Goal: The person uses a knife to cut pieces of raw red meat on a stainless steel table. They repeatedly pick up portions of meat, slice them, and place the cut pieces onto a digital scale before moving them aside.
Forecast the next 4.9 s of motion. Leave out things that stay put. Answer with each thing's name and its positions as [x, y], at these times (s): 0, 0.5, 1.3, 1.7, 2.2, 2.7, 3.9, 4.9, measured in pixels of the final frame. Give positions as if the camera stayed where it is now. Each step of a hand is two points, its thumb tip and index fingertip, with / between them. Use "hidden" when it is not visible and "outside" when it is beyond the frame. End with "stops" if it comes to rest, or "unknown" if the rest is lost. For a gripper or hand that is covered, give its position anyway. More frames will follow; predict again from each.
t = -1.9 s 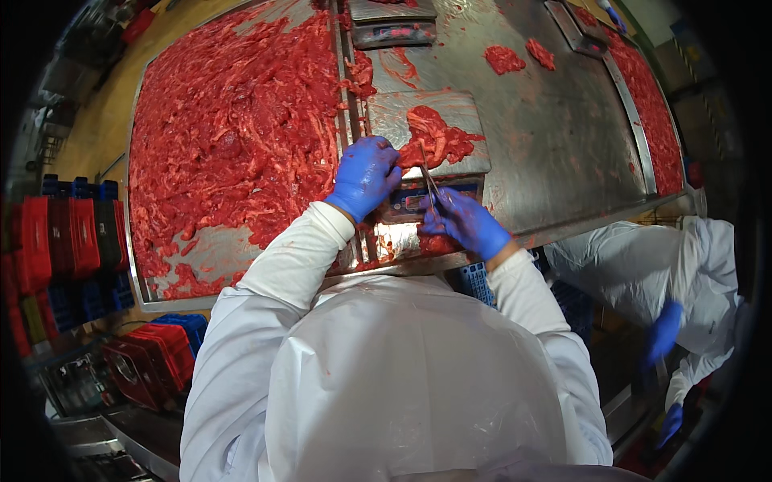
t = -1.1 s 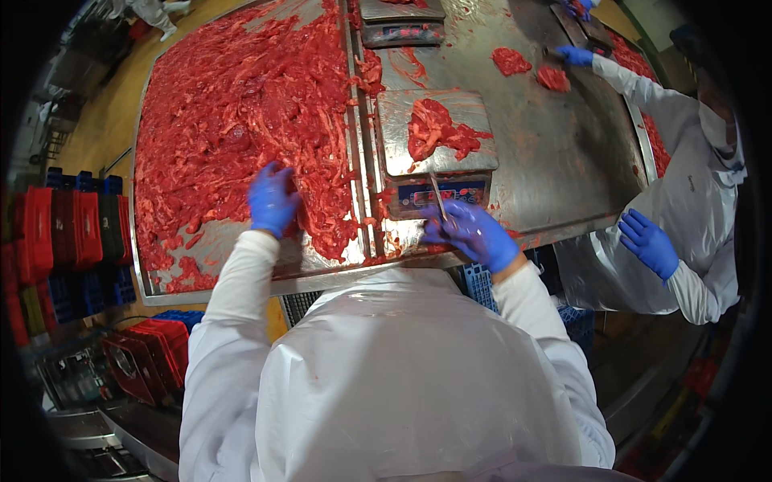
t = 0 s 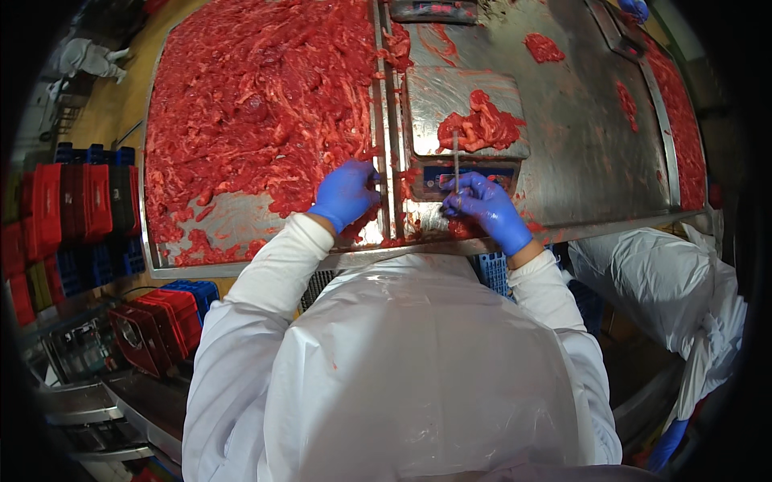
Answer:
metal scissors: [456, 163] [423, 180] [513, 205] [542, 201] [532, 175] [517, 140] [511, 204] hidden
portion of raw red meat strips: hidden hidden hidden hidden hidden hidden [500, 122] [474, 120]
left hand: [375, 193]/[372, 181] [386, 181]/[388, 173] [418, 211]/[430, 210] [339, 147]/[333, 152] [385, 123]/[385, 120] [330, 190]/[330, 184] [500, 120]/[504, 112] [418, 101]/[418, 82]
right hand: [445, 209]/[445, 204] [428, 208]/[420, 202] [507, 228]/[499, 219] [520, 219]/[521, 214] [418, 186]/[417, 174] [499, 165]/[494, 147] [496, 210]/[515, 195] [499, 207]/[504, 197]

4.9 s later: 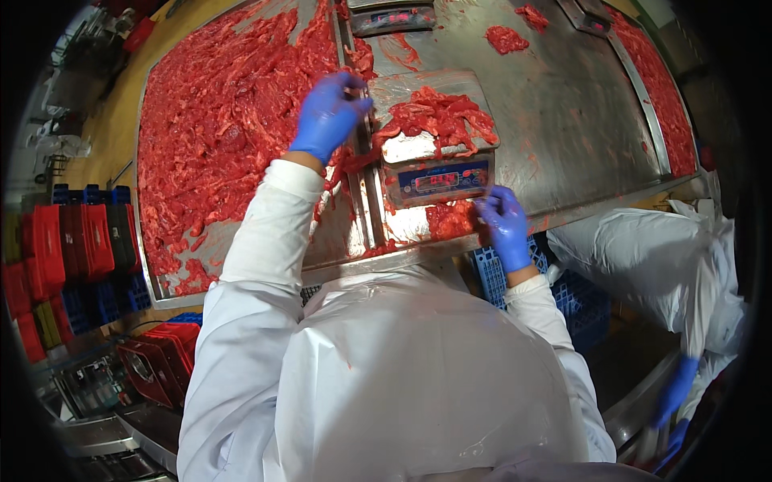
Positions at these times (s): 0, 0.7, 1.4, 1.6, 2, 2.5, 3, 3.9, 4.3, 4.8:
metal scissors: hidden [414, 160] [453, 171] [466, 176] [417, 179] [442, 133] [466, 88] [496, 92] [507, 95] [453, 201]
portion of raw red meat strips: [439, 118] [439, 118] [439, 118] [439, 118] [444, 121] [445, 120] [438, 115] [443, 119] [522, 112] [527, 121]
portion of raw red meat: hidden hidden hidden hidden hidden hidden hidden hidden [334, 192] [432, 114]
left hand: [381, 110]/[379, 92] [385, 168]/[384, 165] [277, 187]/[270, 171] [328, 151]/[322, 134] [342, 160]/[343, 158] [268, 194]/[249, 176] [424, 123]/[431, 92] [303, 186]/[284, 166] [330, 190]/[330, 185] [407, 124]/[410, 93]
right hand: [478, 202]/[482, 192] [417, 173]/[412, 174] [437, 231]/[432, 227] [456, 194]/[448, 191] [424, 191]/[414, 196] [439, 243]/[435, 235] [447, 128]/[445, 118] [380, 210]/[373, 184] [478, 119]/[494, 103] [451, 226]/[462, 203]

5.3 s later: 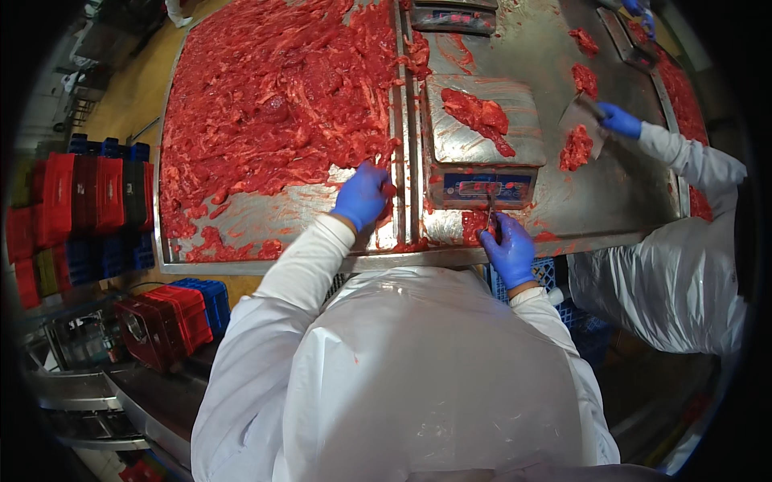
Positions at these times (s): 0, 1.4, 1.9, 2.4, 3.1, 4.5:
metal scissors: [491, 210] [481, 169] [472, 144] [557, 177] [431, 222] hidden
small strip of raw meat: hidden [457, 142] [431, 152] [422, 178] stops
left hand: [389, 192]/[384, 188] [445, 157]/[442, 151] [406, 186]/[406, 181] [330, 140]/[323, 126] [378, 182]/[378, 175] [367, 60]/[337, 45]
right hand: [482, 233]/[496, 215] [485, 187]/[475, 188] [472, 170]/[464, 168] [536, 205]/[533, 195] [455, 251]/[453, 246] [601, 175]/[602, 173]

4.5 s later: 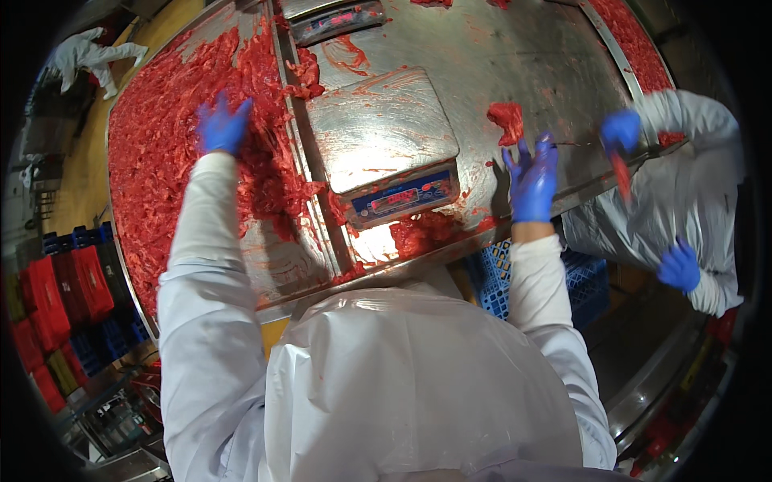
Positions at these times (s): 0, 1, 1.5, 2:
metal scissors: hidden hidden [428, 224] [444, 223]
portion of raw red meat: hidden [381, 127] [363, 124] [369, 127]
left hand: [253, 106]/[224, 99] [361, 148]/[358, 117] [308, 294]/[308, 283] [319, 143]/[315, 122]
right hand: [534, 136]/[538, 130] [429, 216]/[462, 175] [412, 245]/[439, 198] [423, 238]/[446, 199]

